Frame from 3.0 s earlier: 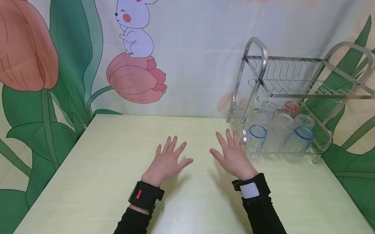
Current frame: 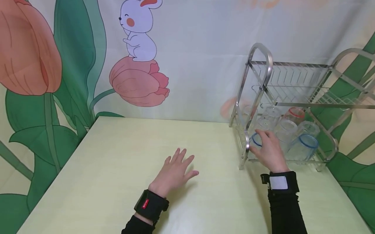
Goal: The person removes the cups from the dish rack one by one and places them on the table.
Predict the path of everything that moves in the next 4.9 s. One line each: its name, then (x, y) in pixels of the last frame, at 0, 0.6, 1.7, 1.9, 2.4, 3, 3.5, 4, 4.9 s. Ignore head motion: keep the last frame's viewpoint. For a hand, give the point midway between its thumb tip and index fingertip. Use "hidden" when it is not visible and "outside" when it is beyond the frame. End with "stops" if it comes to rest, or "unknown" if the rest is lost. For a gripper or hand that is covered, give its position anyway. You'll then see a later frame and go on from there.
clear blue glass cup: (256, 145) (259, 142) (258, 141) (249, 142) (235, 144) (225, 148) (215, 149) (209, 148) (202, 147)
left hand: (191, 159) (191, 159) (191, 157) (190, 156) (191, 149) (197, 144) (194, 139) (193, 139) (189, 139)
right hand: (242, 136) (247, 133) (248, 134) (242, 136) (230, 137) (221, 140) (212, 142) (209, 141) (203, 140)

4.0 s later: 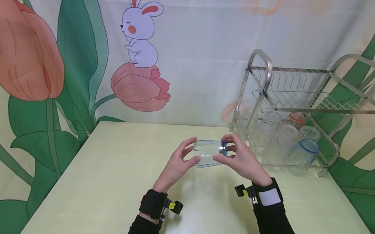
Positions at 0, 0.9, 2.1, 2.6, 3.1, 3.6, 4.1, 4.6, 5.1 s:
clear blue glass cup: (210, 153) (202, 152) (186, 143) (172, 140) (156, 138) (144, 135) (136, 136) (129, 140) (122, 142)
left hand: (194, 144) (190, 143) (176, 137) (164, 133) (150, 131) (140, 128) (135, 128) (130, 129) (129, 131)
right hand: (210, 145) (204, 144) (235, 135) (251, 133) (255, 134) (259, 134) (264, 135) stops

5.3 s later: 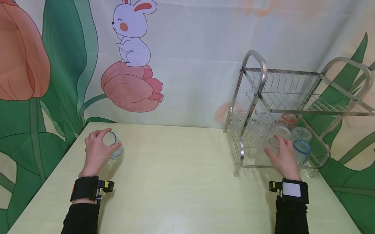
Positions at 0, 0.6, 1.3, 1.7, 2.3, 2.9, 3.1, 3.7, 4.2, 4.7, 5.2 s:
frosted white glass cup: (268, 150) (268, 150) (268, 150) (268, 150) (267, 149) (274, 145) (275, 144) (267, 141) (250, 140) (228, 141) (209, 141)
left hand: (119, 134) (118, 135) (121, 135) (121, 134) (118, 128) (124, 128) (125, 128) (138, 130) (155, 130) (171, 132) (187, 134)
right hand: (258, 139) (256, 139) (255, 139) (255, 139) (255, 139) (261, 137) (262, 135) (261, 131) (246, 130) (225, 130) (208, 130)

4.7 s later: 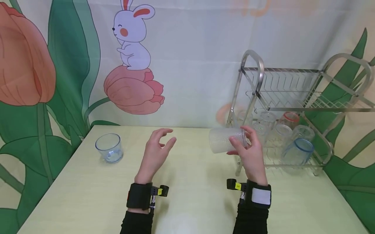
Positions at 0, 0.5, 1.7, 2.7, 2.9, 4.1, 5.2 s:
frosted white glass cup: (227, 140) (208, 140) (194, 139) (188, 138) (187, 138) (170, 142) (132, 145)
left hand: (172, 133) (187, 135) (181, 130) (177, 129) (177, 130) (169, 134) (140, 134)
right hand: (226, 130) (208, 130) (195, 131) (207, 132) (222, 132) (268, 134) (289, 135)

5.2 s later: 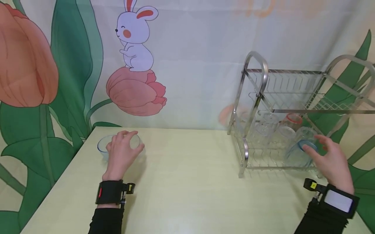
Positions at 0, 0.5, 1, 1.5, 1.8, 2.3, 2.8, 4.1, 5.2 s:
blue glass cup with dark blue base: (301, 153) (301, 153) (300, 153) (298, 153) (298, 152) (298, 152) (305, 149) (290, 137) (260, 141)
left hand: (142, 136) (142, 137) (142, 137) (142, 137) (144, 137) (144, 137) (145, 137) (159, 138) (171, 136)
right hand: (292, 137) (285, 139) (284, 140) (284, 141) (285, 141) (285, 141) (293, 137) (284, 129) (254, 134)

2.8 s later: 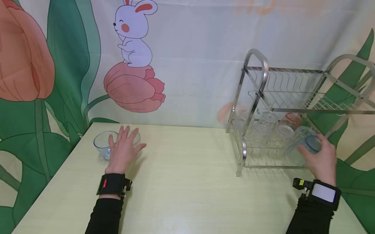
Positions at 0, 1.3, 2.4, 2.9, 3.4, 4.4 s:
blue glass cup with dark blue base: (304, 149) (287, 137) (257, 140) (237, 140) (223, 140) (211, 140)
left hand: (143, 134) (157, 135) (169, 133) (174, 130) (183, 133) (197, 136)
right hand: (291, 137) (282, 129) (253, 133) (236, 131) (224, 131) (213, 132)

